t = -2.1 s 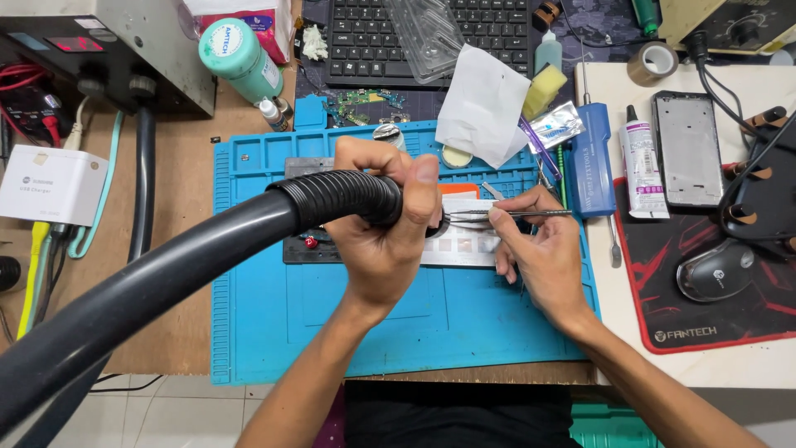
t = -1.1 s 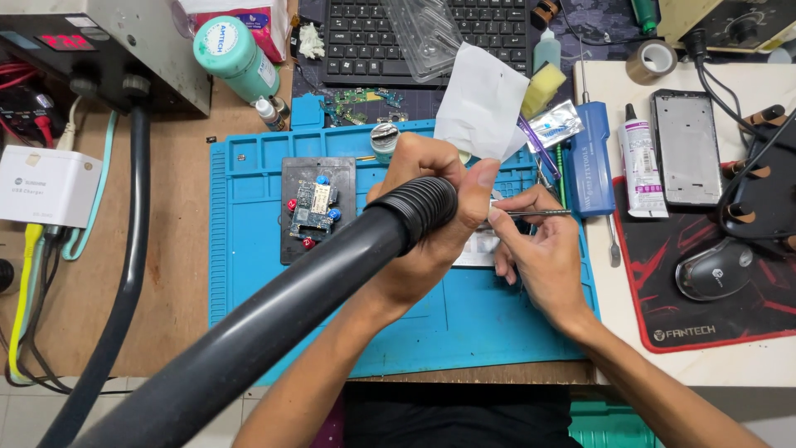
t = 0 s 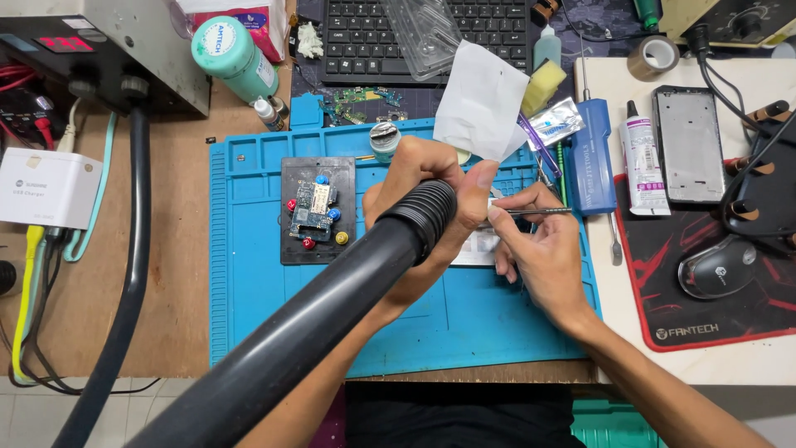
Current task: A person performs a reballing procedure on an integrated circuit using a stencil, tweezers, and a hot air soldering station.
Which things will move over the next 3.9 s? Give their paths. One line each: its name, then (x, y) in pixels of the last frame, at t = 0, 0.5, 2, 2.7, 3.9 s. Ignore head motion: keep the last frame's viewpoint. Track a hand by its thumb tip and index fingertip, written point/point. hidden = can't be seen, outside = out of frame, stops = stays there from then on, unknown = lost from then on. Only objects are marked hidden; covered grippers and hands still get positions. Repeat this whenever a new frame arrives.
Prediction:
black hot air gun with hose: (437, 202) (439, 202) (421, 209) (417, 205) (396, 209)
left hand: (489, 175)/(448, 185) (491, 178)/(454, 184) (473, 186)/(435, 189) (466, 176)/(431, 189) (442, 173)/(408, 190)

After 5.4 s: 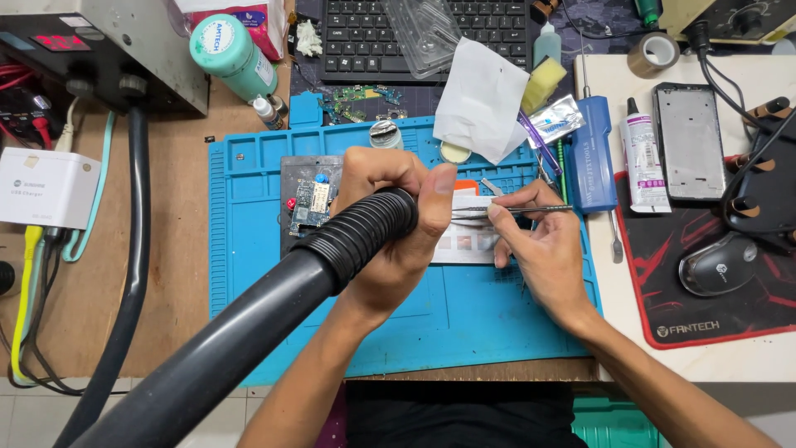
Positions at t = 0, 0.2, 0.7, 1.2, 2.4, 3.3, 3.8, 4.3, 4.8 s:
black hot air gun with hose: (398, 209) (410, 210) (413, 209) (428, 213) (425, 215) (423, 214) (419, 214) (413, 211) (424, 211)
left hand: (446, 176)/(411, 189) (457, 180)/(424, 192) (464, 181)/(423, 187) (478, 188)/(442, 192) (475, 189)/(440, 197) (474, 185)/(438, 190) (465, 185)/(434, 194) (461, 182)/(424, 189) (476, 183)/(439, 188)

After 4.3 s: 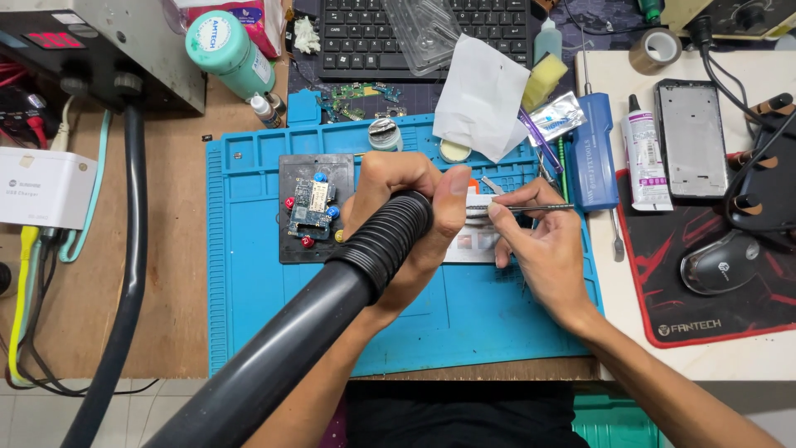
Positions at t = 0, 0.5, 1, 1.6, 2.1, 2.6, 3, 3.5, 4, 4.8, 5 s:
black hot air gun with hose: (413, 210) (424, 210) (399, 213) (393, 220) (337, 239) (257, 282) (208, 293) (162, 311) (126, 316) (269, 164) (314, 168)
left hand: (462, 180)/(424, 188) (477, 182)/(440, 187) (447, 181)/(412, 190) (443, 187)/(405, 193) (354, 194)/(312, 212) (195, 249)/(175, 268) (103, 267)/(109, 280) (44, 296)/(69, 297) outside/(110, 335) (253, 91)/(230, 125) (322, 96)/(290, 133)

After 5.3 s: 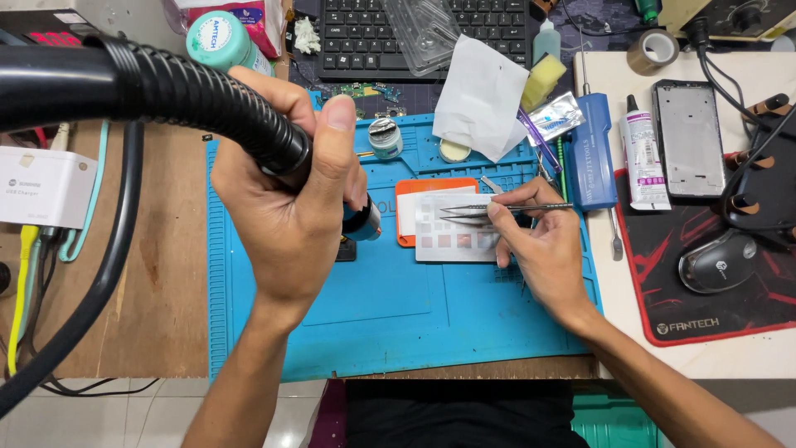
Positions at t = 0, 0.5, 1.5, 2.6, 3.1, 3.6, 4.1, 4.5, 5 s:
black hot air gun with hose: (317, 178) (305, 186) (272, 181) (33, 160) outside outside outside outside outside
metal tweezers: (507, 208) (508, 209) (507, 207) (518, 188) (271, 247) (181, 292) (204, 302) (250, 299) (244, 317)
left hand: (344, 102)/(309, 142) (338, 99)/(301, 131) (257, 90)/(226, 129) outside outside outside outside outside/(23, 143) outside/(28, 107)
right hand: (493, 205)/(492, 209) (494, 206)/(493, 210) (493, 204)/(493, 207) (524, 177)/(502, 187) (278, 266)/(300, 274) (173, 289)/(112, 314) (191, 365)/(194, 315) (230, 328)/(259, 294) (208, 335)/(228, 312)

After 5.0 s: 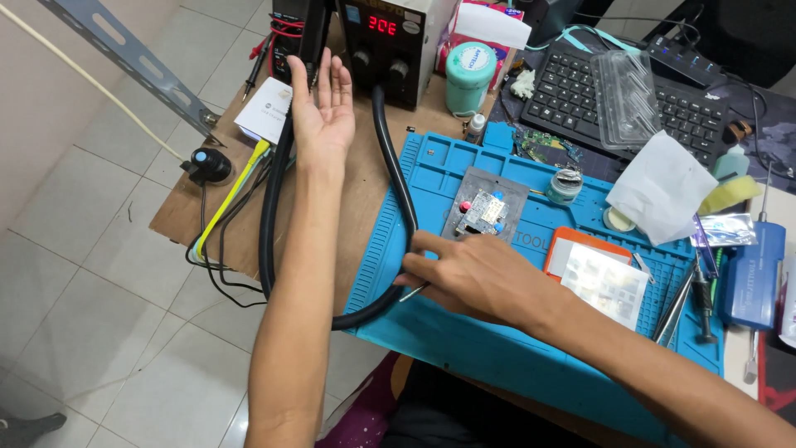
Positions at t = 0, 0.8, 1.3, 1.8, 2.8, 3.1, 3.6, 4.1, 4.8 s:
metal tweezers: (433, 279) (684, 280) (702, 287) (732, 302) outside (747, 282) (728, 286) (697, 324) outside
metal reballing stencil: (604, 285) (604, 285) (612, 291) (620, 295) (612, 271) (612, 271) (608, 273) (607, 274) (629, 257)
small white tissue piece: (561, 258) (561, 258) (561, 258) (561, 258) (581, 229) (581, 230) (579, 232) (580, 232) (609, 222)
left hand: (293, 56)/(320, 58) (579, 292)/(566, 292) (571, 298)/(567, 279) (578, 293)/(574, 281) (587, 250)/(593, 243) (585, 250)/(593, 242) (578, 253)/(588, 245) (578, 260)/(590, 243) (598, 242)/(617, 237)
right hand: (401, 281)/(418, 269) (660, 282)/(648, 263) (679, 288)/(668, 256) (691, 298)/(678, 279) outside/(738, 277) (791, 255)/(732, 275) (693, 279)/(696, 268) (657, 295)/(664, 290) (780, 277)/outside

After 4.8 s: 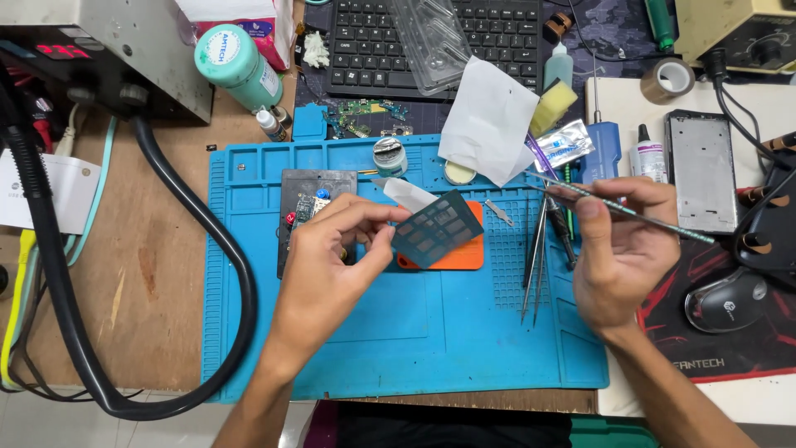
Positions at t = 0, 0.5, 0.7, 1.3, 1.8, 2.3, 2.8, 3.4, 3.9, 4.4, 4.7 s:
metal tweezers: (618, 209) (628, 267) (604, 297) (575, 262) (564, 304) (557, 308) (555, 311) (596, 247) (593, 241) (607, 246) (605, 243)
metal reballing stencil: (437, 229) (447, 245) (439, 266) (442, 271) (444, 272) (443, 272) (445, 270) (446, 272) (443, 270) (432, 243) (423, 218)
small white tissue piece: (409, 195) (449, 241) (457, 258) (477, 212) (476, 193) stops
small black IC chip: hidden hidden hidden (457, 275) (458, 278) (459, 277) (460, 277) (484, 266) (497, 268) stops
left hand: (390, 230)/(409, 216) (403, 301)/(437, 265) (410, 316)/(443, 272) (410, 311)/(446, 276) (415, 307)/(437, 302) (415, 307)/(435, 303) (412, 303)/(433, 301) (414, 308)/(431, 303) (412, 301)/(423, 303) (387, 272)/(391, 279) (370, 218)/(343, 232)
right hand: (587, 197)/(604, 191) (582, 266)/(601, 246) (557, 307)/(575, 279) (539, 256)/(550, 243) (527, 317)/(540, 292) (521, 320)/(533, 295) (520, 318)/(530, 298) (588, 250)/(589, 239) (598, 234)/(589, 235) (609, 243)/(604, 241) (608, 239)/(600, 240)

